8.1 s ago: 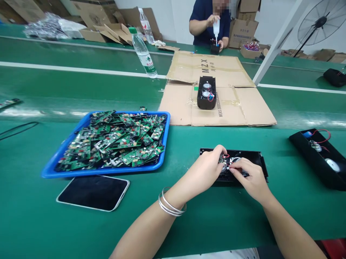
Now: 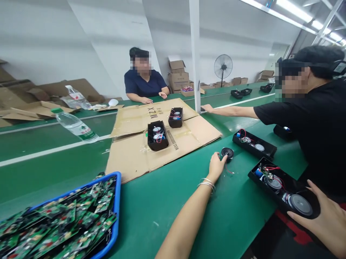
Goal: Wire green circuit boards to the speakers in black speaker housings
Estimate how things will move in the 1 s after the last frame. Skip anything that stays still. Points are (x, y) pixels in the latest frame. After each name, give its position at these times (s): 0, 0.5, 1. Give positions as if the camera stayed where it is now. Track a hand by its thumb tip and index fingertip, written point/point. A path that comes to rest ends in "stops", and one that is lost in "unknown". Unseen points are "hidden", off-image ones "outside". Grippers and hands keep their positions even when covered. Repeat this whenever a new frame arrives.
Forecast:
black speaker housing: (283, 191) (272, 184) (250, 166)
small round speaker driver: (227, 153) (225, 152) (208, 147)
left hand: (227, 158)/(221, 153) (227, 154)/(226, 152) (203, 148)/(206, 148)
right hand: (290, 206)/(306, 180) (277, 195)/(292, 175) (253, 174)/(264, 157)

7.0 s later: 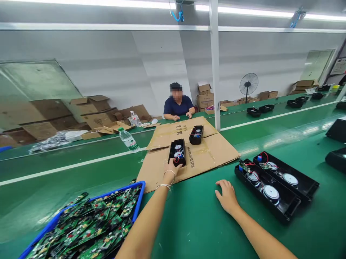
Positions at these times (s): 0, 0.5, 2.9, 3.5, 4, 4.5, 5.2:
black speaker housing: (177, 153) (182, 196) (197, 257) stops
green circuit board: hidden hidden (131, 186) (124, 183) (103, 179) (71, 225) outside
left hand: (179, 163)/(176, 161) (171, 230)/(161, 222) (133, 183)/(132, 183) (127, 179)/(125, 180) (102, 172)/(104, 172) (69, 216)/(71, 217) outside
right hand: (218, 191)/(215, 186) (222, 186)/(225, 182) (222, 191)/(224, 192) (219, 192)/(222, 193) (220, 191)/(222, 192) (219, 191)/(221, 192) (204, 204)/(204, 197)

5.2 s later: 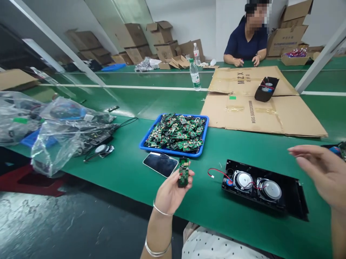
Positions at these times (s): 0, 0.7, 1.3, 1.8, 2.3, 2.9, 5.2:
green circuit board: (184, 172) (185, 181) (201, 186) (209, 180) (213, 185) (213, 187) (237, 210)
left hand: (182, 173)/(188, 167) (184, 185)/(190, 171) (204, 193)/(203, 177) (212, 192)/(205, 180) (214, 194)/(213, 176) (213, 196)/(212, 179) (239, 219)/(234, 201)
right hand: (290, 158)/(287, 153) (219, 171)/(214, 172) (237, 183)/(231, 184) (225, 187)/(224, 195) (222, 186)/(221, 195) (222, 187)/(222, 198) unknown

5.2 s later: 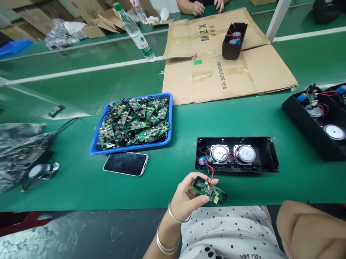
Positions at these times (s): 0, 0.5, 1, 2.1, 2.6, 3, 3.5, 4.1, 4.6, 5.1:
green circuit board: (209, 190) (209, 177) (207, 169) (218, 163) (220, 164) (222, 164) (218, 169) (218, 160) (218, 158) (222, 159)
left hand: (210, 200)/(206, 181) (212, 182)/(204, 172) (211, 172)/(203, 163) (220, 165)/(221, 155) (221, 166)/(226, 158) (218, 166)/(226, 161) (220, 172)/(225, 164) (219, 166)/(217, 156) (219, 163)/(217, 147) (219, 162)/(219, 145)

